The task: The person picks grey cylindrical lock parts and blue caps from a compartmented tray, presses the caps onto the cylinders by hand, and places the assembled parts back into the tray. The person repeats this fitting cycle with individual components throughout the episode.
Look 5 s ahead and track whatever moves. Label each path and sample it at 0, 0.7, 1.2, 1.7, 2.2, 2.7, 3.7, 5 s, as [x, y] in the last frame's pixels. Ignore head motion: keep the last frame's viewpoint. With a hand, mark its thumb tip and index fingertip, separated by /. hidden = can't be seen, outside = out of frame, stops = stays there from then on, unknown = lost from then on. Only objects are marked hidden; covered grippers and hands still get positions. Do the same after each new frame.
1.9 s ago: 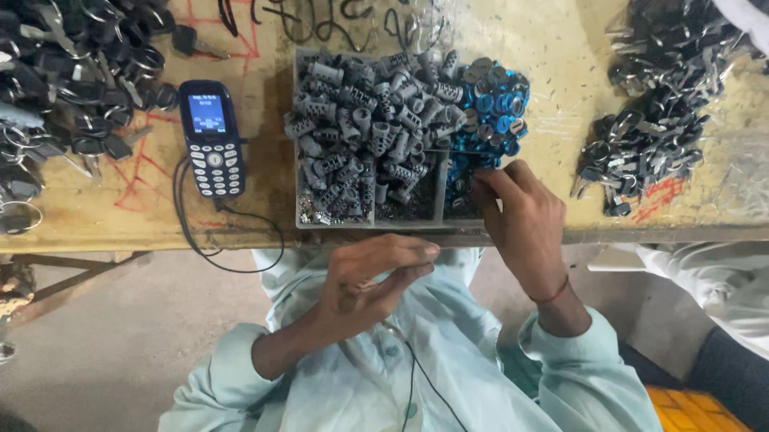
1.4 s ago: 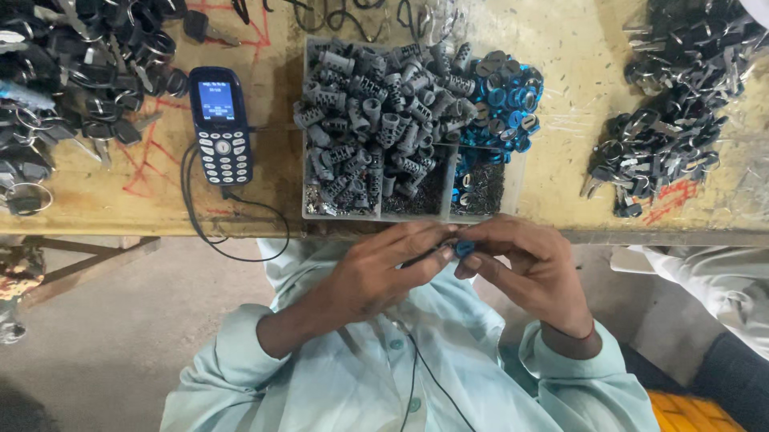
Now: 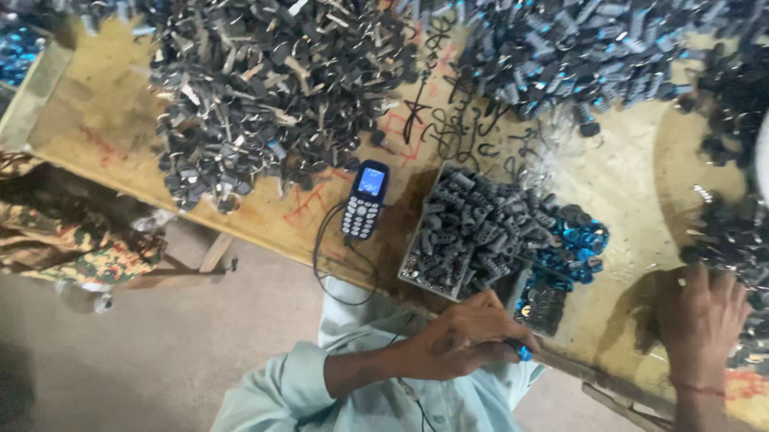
grey lock cylinder: [511, 346] [505, 341] [509, 352] [509, 353] [509, 339] [513, 339] [606, 295] [606, 295]
blue lock cap: [524, 353] [517, 349] [520, 360] [520, 360] [522, 346] [550, 333] [610, 305] [610, 305]
pair of black-headed keys on a ring: hidden hidden hidden hidden [736, 313] [539, 348] [612, 323] [612, 323]
left hand: [513, 366]/[524, 351] [509, 356]/[524, 345] [513, 370]/[528, 358] [514, 373]/[532, 360] [516, 354]/[529, 341] [486, 348]/[520, 327] [398, 323]/[428, 285] [470, 331]/[470, 313]
right hand: [672, 280]/[688, 266] [734, 321]/[741, 323] [656, 320]/[660, 305] [667, 305]/[694, 322] [740, 332]/[733, 325] [564, 342]/[566, 308] [510, 327]/[514, 317] [507, 331]/[499, 336]

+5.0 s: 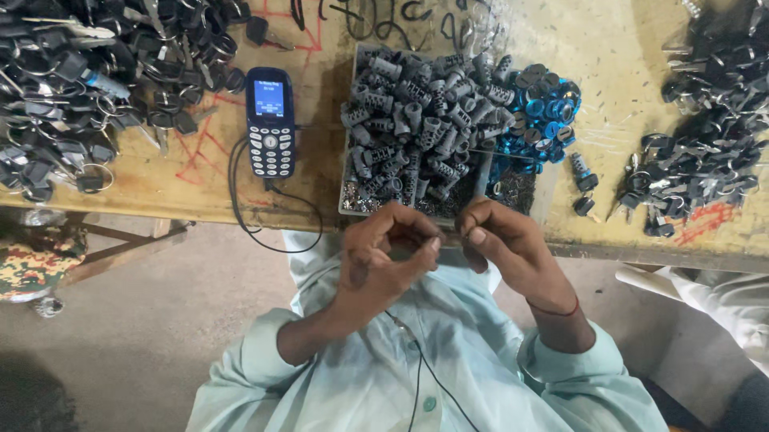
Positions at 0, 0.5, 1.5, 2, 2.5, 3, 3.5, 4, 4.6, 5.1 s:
grey lock cylinder: hidden hidden hidden hidden hidden [457, 175] [469, 241] [457, 239] [455, 254] [465, 257]
left hand: [435, 244]/[431, 224] [458, 252]/[472, 235] [461, 252]/[460, 243] [467, 252]/[473, 244] [451, 264]/[454, 252] [451, 263]/[454, 261] [454, 252]/[450, 250] [452, 251]/[444, 249] [449, 261]/[451, 243] [438, 280]/[464, 263]
right hand: [475, 231]/[468, 238] [480, 243]/[477, 238] [529, 225]/[528, 212] [483, 259]/[489, 246] [462, 264]/[467, 258] [457, 185]/[466, 162] [472, 247]/[467, 229] [483, 247]/[470, 231] [504, 217]/[503, 204] [518, 199]/[526, 192]

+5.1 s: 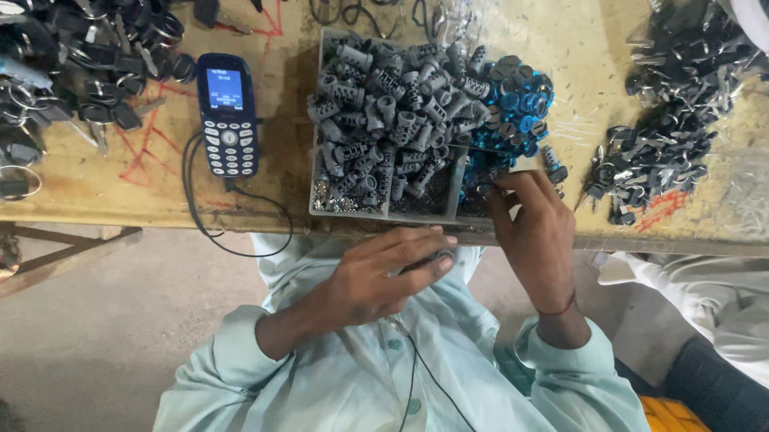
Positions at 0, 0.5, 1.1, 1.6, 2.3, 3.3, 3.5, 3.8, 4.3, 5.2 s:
grey lock cylinder: [442, 257] [448, 267] [448, 271] [443, 282] [441, 294] [454, 349] [430, 267] [445, 277] [440, 278] [444, 258]
blue lock cap: hidden [501, 189] [481, 211] [461, 233] [451, 294] [464, 226] [472, 263] [455, 278] [451, 276] [456, 262]
left hand: [415, 280]/[442, 264] [437, 281]/[436, 267] [442, 277]/[439, 271] [426, 298]/[438, 296] [438, 295]/[432, 289] [415, 362]/[438, 344] [421, 283]/[422, 278] [436, 287]/[426, 286] [434, 291]/[429, 289] [454, 262]/[465, 243]
right hand: [492, 193]/[500, 186] [508, 194]/[504, 177] [462, 285]/[464, 266] [456, 242]/[456, 227] [457, 285]/[458, 276] [466, 232]/[473, 221] [481, 265]/[478, 237] [468, 291]/[461, 269] [460, 282]/[455, 251] [558, 209]/[577, 197]

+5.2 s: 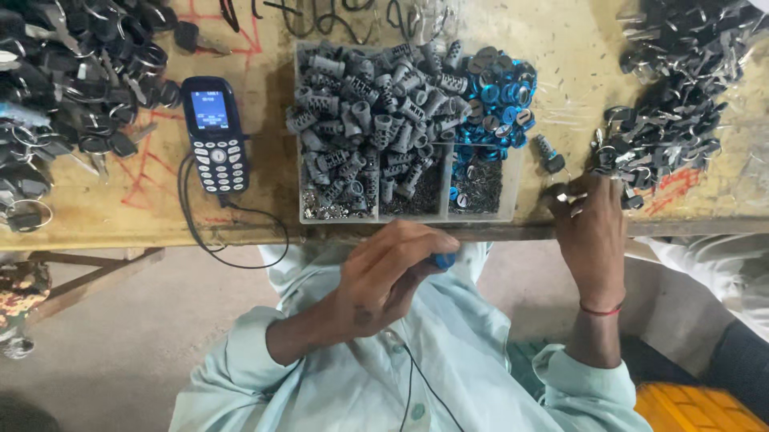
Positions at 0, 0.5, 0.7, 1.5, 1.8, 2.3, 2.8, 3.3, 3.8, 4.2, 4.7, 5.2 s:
grey lock cylinder: [544, 145] [462, 217] [464, 175] [428, 213] hidden hidden hidden hidden hidden hidden hidden hidden
blue lock cap: [550, 155] [476, 222] [468, 188] [438, 218] hidden hidden hidden hidden hidden hidden hidden hidden
pair of black-headed keys on a ring: [556, 178] [501, 243] [473, 222] [450, 238] [491, 281] hidden hidden hidden hidden hidden hidden hidden
left hand: [443, 259]/[449, 240] [444, 265]/[449, 241] [438, 261]/[438, 233] [439, 282]/[432, 249] [389, 276]/[386, 272] [328, 234]/[340, 212] [357, 233]/[347, 228] [377, 226]/[379, 210] [423, 230]/[430, 212] [423, 230]/[421, 215] [418, 240]/[420, 231] [429, 242]/[429, 231]
right hand: [559, 197]/[578, 182] [468, 260]/[515, 252] [442, 275]/[477, 237] [439, 285]/[465, 231] [474, 278]/[479, 211] [436, 215]/[435, 205] [436, 209]/[437, 198] [446, 206]/[439, 188] [445, 214]/[428, 217] [446, 218]/[445, 208] [484, 201]/[488, 191] [475, 228]/[481, 215]

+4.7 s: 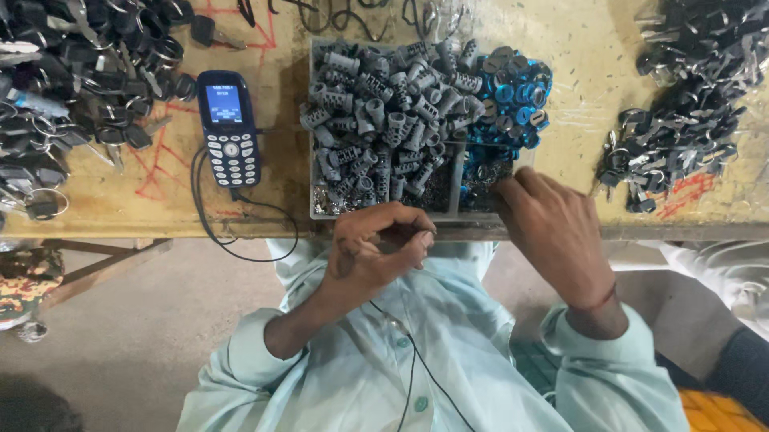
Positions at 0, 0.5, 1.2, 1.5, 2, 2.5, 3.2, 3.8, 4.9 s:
grey lock cylinder: hidden hidden hidden hidden [456, 245] [436, 238] [447, 260] [451, 255] [440, 250]
left hand: [426, 239]/[428, 230] [437, 242]/[437, 231] [433, 273]/[437, 259] [427, 291]/[432, 285] [436, 259]/[433, 255] [428, 250]/[425, 241] [441, 272]/[443, 256] [439, 272]/[442, 266] [445, 266]/[456, 245]
right hand: [492, 202]/[497, 192] [483, 229]/[490, 216] [449, 269]/[452, 262] [451, 214]/[432, 190] [463, 240]/[449, 229] [470, 247]/[445, 233] [496, 198]/[498, 188] [475, 257]/[464, 248] [637, 127]/[661, 120]

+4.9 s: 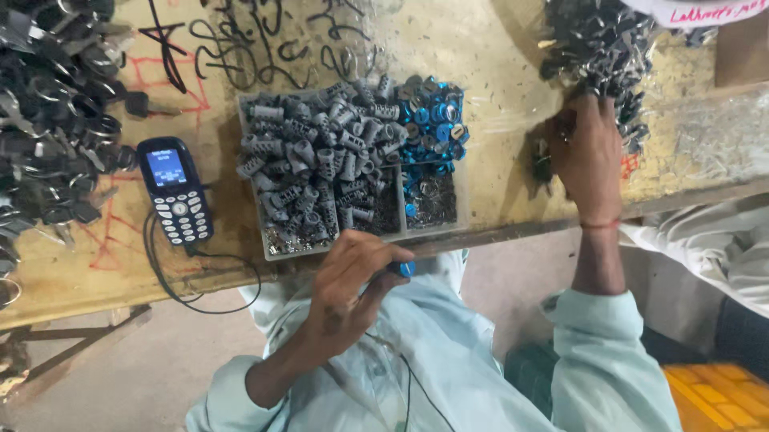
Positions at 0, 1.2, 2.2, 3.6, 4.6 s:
grey lock cylinder: [395, 265] [403, 259] [406, 272] [487, 142] [487, 142]
blue lock cap: [407, 269] [415, 260] [418, 270] [485, 153] [485, 153]
pair of black-headed keys on a ring: hidden [507, 212] [428, 266] [489, 168] [489, 168]
left hand: [401, 280]/[404, 256] [407, 264]/[408, 241] [421, 283]/[414, 241] [326, 251]/[323, 239] [394, 248]/[399, 227]
right hand: [554, 122]/[571, 112] [519, 206]/[519, 171] [450, 245]/[440, 205] [392, 221]/[394, 213] [415, 234]/[398, 235]

